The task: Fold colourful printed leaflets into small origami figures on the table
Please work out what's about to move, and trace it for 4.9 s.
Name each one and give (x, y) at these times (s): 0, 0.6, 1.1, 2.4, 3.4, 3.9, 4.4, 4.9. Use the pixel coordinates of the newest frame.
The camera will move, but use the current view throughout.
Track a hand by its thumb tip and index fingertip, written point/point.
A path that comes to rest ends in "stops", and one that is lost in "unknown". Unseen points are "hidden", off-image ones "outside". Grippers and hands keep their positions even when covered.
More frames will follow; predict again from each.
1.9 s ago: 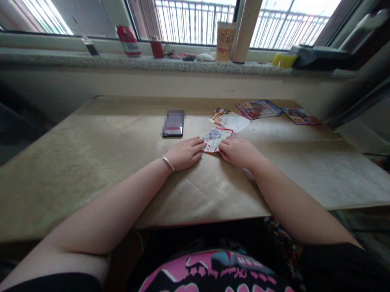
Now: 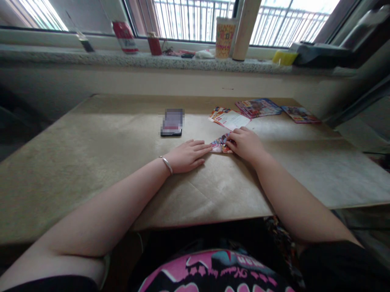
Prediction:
colourful red-edged square leaflet: (221, 145) (218, 146) (217, 147) (215, 148) (214, 148) (214, 148) (214, 148) (213, 143)
left hand: (205, 161)/(213, 149) (205, 161)/(212, 149) (206, 161)/(212, 150) (207, 162)/(210, 152) (205, 157)/(210, 151) (199, 154)/(207, 151) (197, 147)/(199, 148) (205, 161)/(207, 159)
right hand: (226, 142)/(228, 143) (218, 146)/(222, 147) (217, 145)/(222, 146) (217, 146)/(221, 148) (218, 146)/(221, 148) (218, 146)/(221, 148) (217, 147)/(220, 148) (211, 148)/(214, 144)

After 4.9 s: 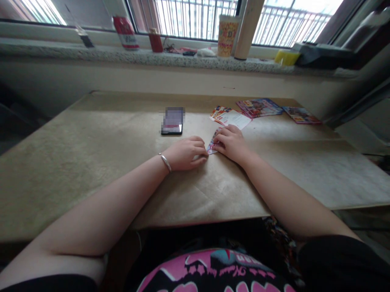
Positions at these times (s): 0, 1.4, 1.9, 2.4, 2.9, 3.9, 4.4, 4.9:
colourful red-edged square leaflet: (214, 142) (212, 134) stops
right hand: (212, 147)/(214, 143) (219, 146)/(214, 146) (214, 145)/(214, 140) (214, 150)/(213, 150) (217, 148)/(214, 147) (223, 137)/(221, 138) (225, 134)/(224, 135) (230, 133)/(227, 132)

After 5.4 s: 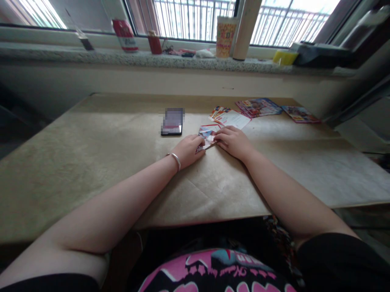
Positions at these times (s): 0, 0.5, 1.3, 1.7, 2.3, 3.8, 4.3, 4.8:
colourful red-edged square leaflet: (209, 136) (207, 142) (213, 143) (219, 142) (216, 142) (212, 140) stops
right hand: (217, 142)/(213, 141) (211, 146)/(211, 146) (224, 145)/(222, 146) (232, 142)/(231, 143) (227, 143)/(225, 145) (230, 139)/(227, 139) (223, 144)/(220, 140) (227, 137)/(224, 140)

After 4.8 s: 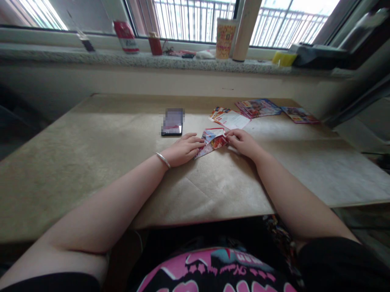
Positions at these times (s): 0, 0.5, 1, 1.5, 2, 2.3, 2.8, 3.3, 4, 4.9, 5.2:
colourful red-edged square leaflet: (213, 140) (213, 140) (211, 145) (211, 148) (210, 145) (210, 145) (209, 144) (209, 148) (209, 145) (209, 152) (211, 152)
left hand: (200, 148)/(207, 146) (201, 150)/(207, 146) (203, 151)/(207, 149) (204, 156)/(205, 137) (201, 149)/(203, 130) (199, 145)/(202, 129) (198, 141)/(202, 137) (204, 157)/(207, 154) (205, 159)/(209, 146) (203, 162)/(209, 150) (206, 160)/(210, 148)
right hand: (226, 137)/(224, 141) (224, 144)/(227, 148) (222, 149)/(218, 144) (221, 147)/(216, 147) (219, 153)/(214, 143) (221, 148)/(213, 141) (221, 148)/(218, 141) (220, 152)/(218, 141) (220, 152)/(220, 137) (219, 153)/(217, 138) (222, 149)/(217, 139)

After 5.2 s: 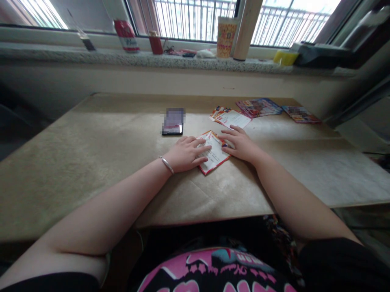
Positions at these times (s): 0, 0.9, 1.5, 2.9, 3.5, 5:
colourful red-edged square leaflet: (211, 152) (208, 147) (208, 145) (209, 137) (209, 140) (206, 137)
left hand: (207, 159)/(211, 148) (187, 149)/(192, 146) (188, 147)/(190, 148) (194, 142)/(194, 135) (194, 144)/(200, 147) (200, 147)/(197, 152)
right hand: (222, 149)/(218, 139) (231, 149)/(219, 143) (230, 148)/(226, 150) (225, 144)/(231, 145) (226, 154)/(226, 154) (223, 150)/(220, 152)

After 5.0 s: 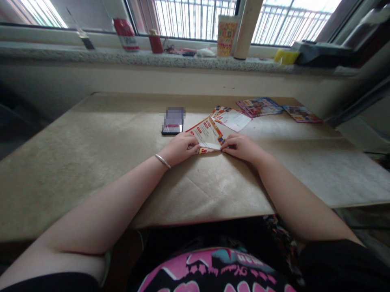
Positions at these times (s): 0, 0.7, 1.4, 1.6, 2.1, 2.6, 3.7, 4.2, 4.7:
left hand: (200, 147)/(197, 152) (198, 143)/(195, 146) (197, 140)/(195, 144) (197, 141)/(195, 144) (202, 148)/(203, 147) (199, 145)/(203, 145) (205, 153)/(206, 143) (206, 153)/(205, 142) (207, 156)/(208, 144)
right hand: (223, 150)/(220, 151) (223, 147)/(219, 148) (218, 148)/(214, 147) (218, 148)/(214, 147) (218, 148)/(215, 147) (218, 148)/(214, 147) (218, 146)/(214, 145) (218, 145)/(215, 144) (221, 146)/(219, 147)

